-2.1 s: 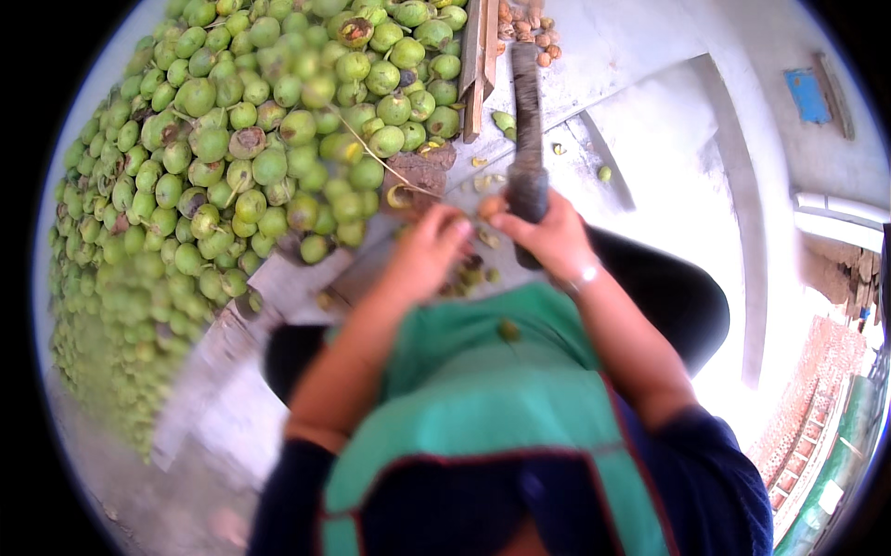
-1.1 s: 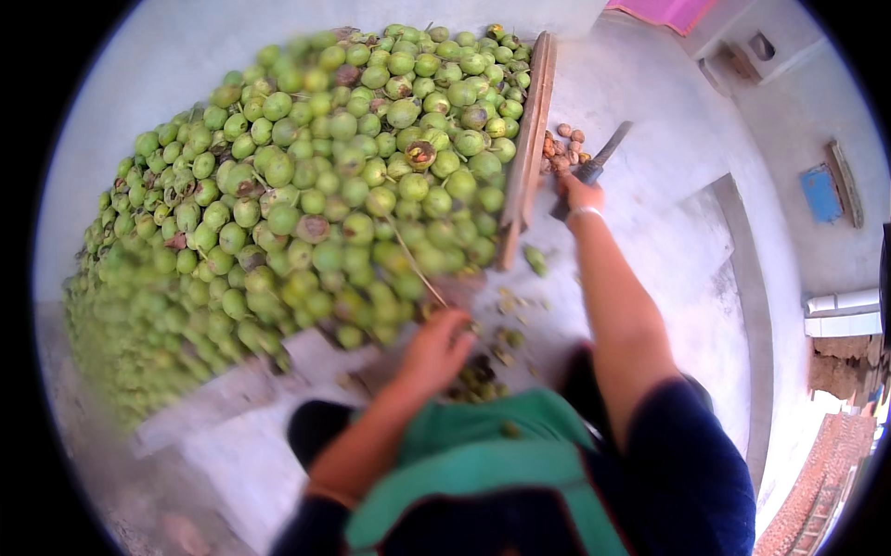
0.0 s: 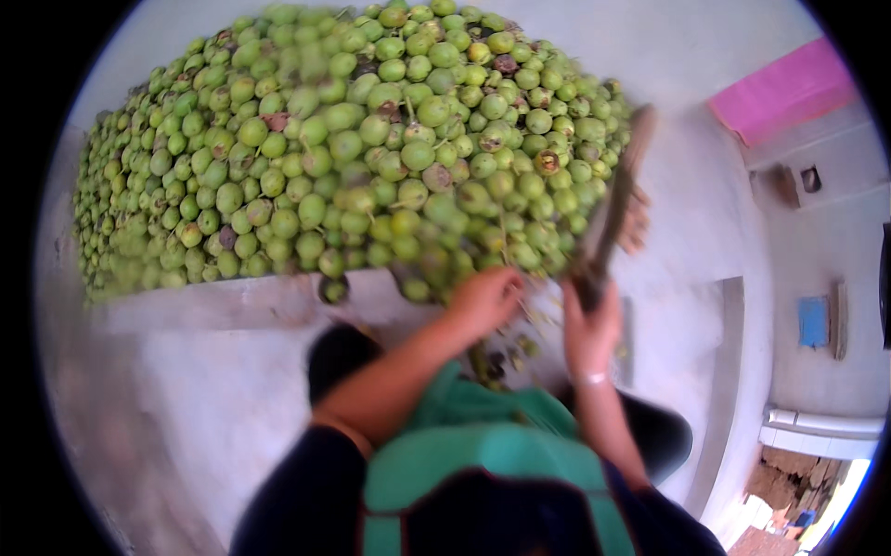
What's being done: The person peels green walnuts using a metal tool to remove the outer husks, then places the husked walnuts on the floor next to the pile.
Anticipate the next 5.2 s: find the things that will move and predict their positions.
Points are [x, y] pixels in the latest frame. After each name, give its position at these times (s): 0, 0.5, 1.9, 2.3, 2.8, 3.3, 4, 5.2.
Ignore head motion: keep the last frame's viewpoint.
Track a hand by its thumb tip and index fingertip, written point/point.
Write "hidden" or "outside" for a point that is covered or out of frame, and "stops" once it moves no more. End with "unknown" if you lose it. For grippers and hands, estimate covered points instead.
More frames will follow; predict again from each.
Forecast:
metal knife with dark handle: [604, 243] [634, 226] [547, 321] [538, 320] [525, 326] [536, 326] [526, 336] [530, 338]
walnut with green husk: hidden hidden [536, 293] [534, 304] [529, 315] [534, 304] [531, 319] [538, 321]
left hand: [517, 294]/[515, 284] [504, 260]/[503, 251] [541, 310]/[543, 280] [548, 322]/[543, 291] [544, 335]/[534, 303] [535, 303]/[535, 289] [544, 337]/[537, 308] [540, 336]/[541, 323]
right hand: [567, 290]/[587, 275] [588, 263]/[607, 248] [549, 355]/[559, 336] [531, 357]/[540, 345] [537, 361]/[551, 341] [533, 367]/[543, 353] [528, 370]/[540, 349] [537, 375]/[551, 355]

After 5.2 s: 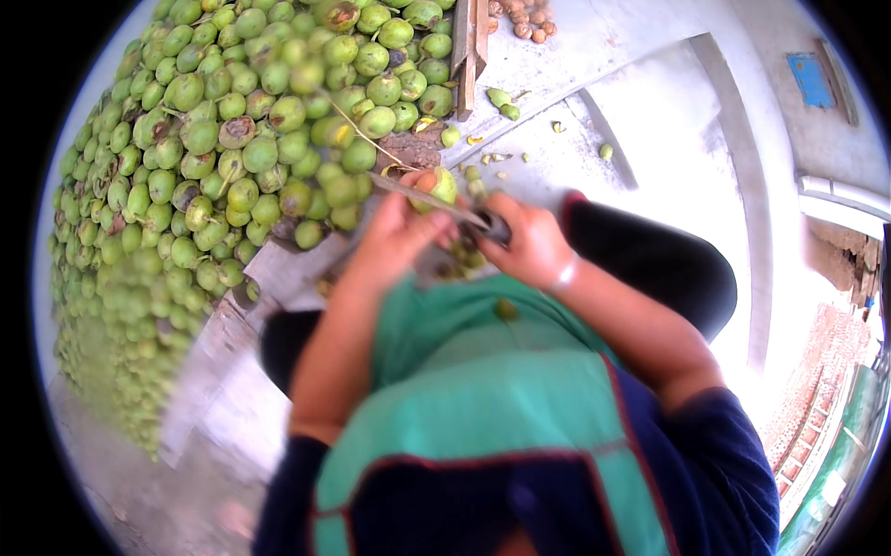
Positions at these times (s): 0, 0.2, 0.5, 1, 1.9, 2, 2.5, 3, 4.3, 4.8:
metal knife with dark handle: [448, 207] [448, 207] [450, 211] [469, 188] [513, 137] [508, 137] [440, 212] [441, 201] [518, 137] [484, 144]
walnut with green husk: [433, 189] [431, 187] [435, 191] [439, 199] [437, 203] [431, 194] [432, 191] [433, 187] [447, 190] [459, 202]
left hand: [440, 207]/[445, 185] [436, 203]/[442, 180] [444, 209]/[443, 178] [459, 214]/[442, 171] [420, 199]/[437, 179] [407, 190]/[428, 172] [398, 180]/[430, 166] [428, 203]/[430, 168] [428, 201]/[441, 168] [455, 209]/[453, 173]
right hand: [483, 246]/[487, 214] [484, 246]/[488, 213] [483, 248]/[484, 215] [468, 255]/[472, 231] [489, 213]/[498, 185] [492, 209]/[504, 181] [483, 242]/[485, 205] [481, 240]/[484, 205] [480, 203]/[492, 186] [466, 216]/[484, 182]

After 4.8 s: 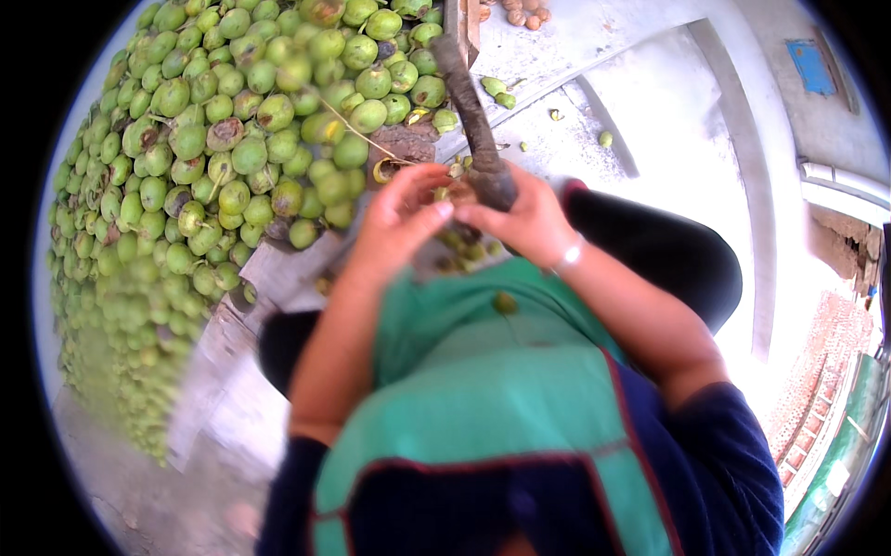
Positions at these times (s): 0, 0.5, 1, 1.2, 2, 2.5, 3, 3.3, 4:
metal knife with dark handle: [477, 135] [421, 203] [445, 185] [449, 163] [453, 166] [452, 169] [501, 125] [465, 133] outside
walnut with green husk: [454, 196] [427, 179] [433, 195] [430, 189] [431, 180] [436, 185] [439, 207] [458, 199] outside
left hand: [449, 203]/[446, 166] [405, 181]/[426, 165] [422, 192]/[439, 175] [435, 200]/[440, 176] [431, 196]/[422, 156] [434, 199]/[429, 162] [424, 196]/[437, 188] [438, 197]/[447, 186] [436, 178]/[433, 171]
right hand: [461, 210]/[479, 174] [479, 230]/[474, 187] [489, 211]/[492, 177] [489, 206]/[496, 175] [461, 241]/[467, 224] [466, 242]/[471, 220] [465, 210]/[492, 171] [463, 212]/[484, 172] outside

